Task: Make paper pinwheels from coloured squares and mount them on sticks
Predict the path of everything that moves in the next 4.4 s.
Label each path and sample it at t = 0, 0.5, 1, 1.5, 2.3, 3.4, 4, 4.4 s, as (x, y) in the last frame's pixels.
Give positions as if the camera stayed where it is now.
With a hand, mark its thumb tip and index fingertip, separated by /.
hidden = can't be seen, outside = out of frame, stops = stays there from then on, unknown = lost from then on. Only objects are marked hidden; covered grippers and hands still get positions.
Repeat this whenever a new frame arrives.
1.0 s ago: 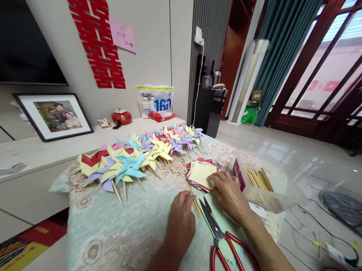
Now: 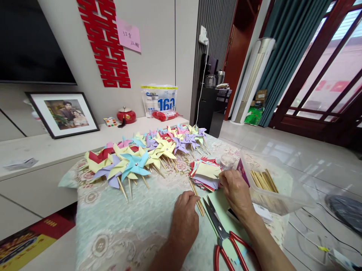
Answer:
pale yellow paper square: (209, 171) (213, 171) (184, 193) (189, 195) (189, 200) (185, 204) (184, 199) (188, 195)
left hand: (190, 213)/(201, 201) (195, 209)/(200, 197) (178, 191)/(182, 183) (188, 199)/(186, 189) (190, 199)/(193, 189) (182, 202)/(179, 199) (183, 203)/(183, 202) (177, 191)/(184, 193)
right hand: (224, 176)/(220, 179) (228, 174)/(223, 173) (207, 193)/(200, 193) (201, 191)/(203, 175) (199, 196)/(201, 177) (198, 198)/(195, 183) (195, 202)/(195, 205) (197, 196)/(202, 202)

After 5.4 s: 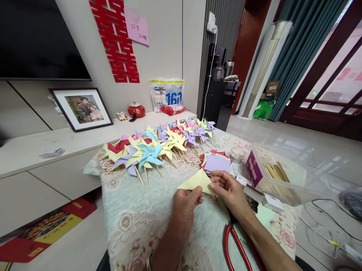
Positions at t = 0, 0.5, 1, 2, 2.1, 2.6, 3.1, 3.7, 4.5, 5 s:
left hand: (206, 186)/(202, 185) (206, 189)/(202, 186) (205, 189)/(201, 183) (198, 184)/(191, 185) (197, 183)/(191, 183) (197, 183)/(191, 182) (196, 188)/(194, 185) (200, 189)/(199, 188) (211, 194)/(208, 184) (206, 191)/(205, 182)
right hand: (209, 184)/(210, 177) (205, 189)/(211, 194) (205, 192)/(204, 180) (205, 193)/(202, 175) (205, 192)/(203, 176) (204, 192)/(201, 179) (212, 188)/(203, 178) (208, 190)/(206, 193) (212, 185)/(214, 193) (210, 187)/(212, 193)

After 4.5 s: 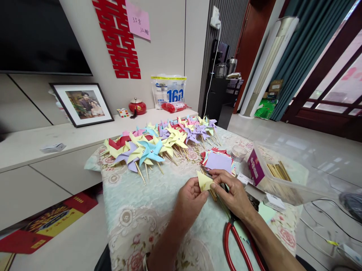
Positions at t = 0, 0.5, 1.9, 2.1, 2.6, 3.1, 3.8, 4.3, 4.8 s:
pale yellow paper square: (204, 181) (205, 181) (210, 187) (210, 187) (209, 187) (212, 189) (213, 188) (214, 189) (212, 215)
left hand: (212, 192)/(209, 181) (207, 189)/(206, 180) (208, 192)/(204, 181) (208, 190)/(203, 182) (206, 189)/(202, 182) (206, 190)/(206, 182) (208, 189)/(206, 192) (209, 192)/(207, 196) (204, 212)/(201, 216)
right hand: (213, 183)/(215, 190) (211, 184)/(213, 191) (210, 186)/(214, 190) (210, 187)/(215, 191) (208, 187)/(216, 190) (209, 188)/(213, 190) (213, 186)/(215, 188) (212, 187)/(214, 188) (209, 212)/(209, 206)

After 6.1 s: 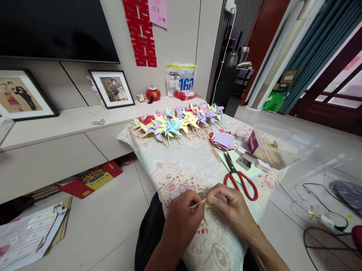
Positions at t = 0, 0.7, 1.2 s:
left hand: (202, 203)/(202, 210) (202, 203)/(198, 207) (202, 203)/(197, 204)
right hand: (208, 197)/(209, 202) (208, 199)/(211, 205) (207, 201)/(213, 212)

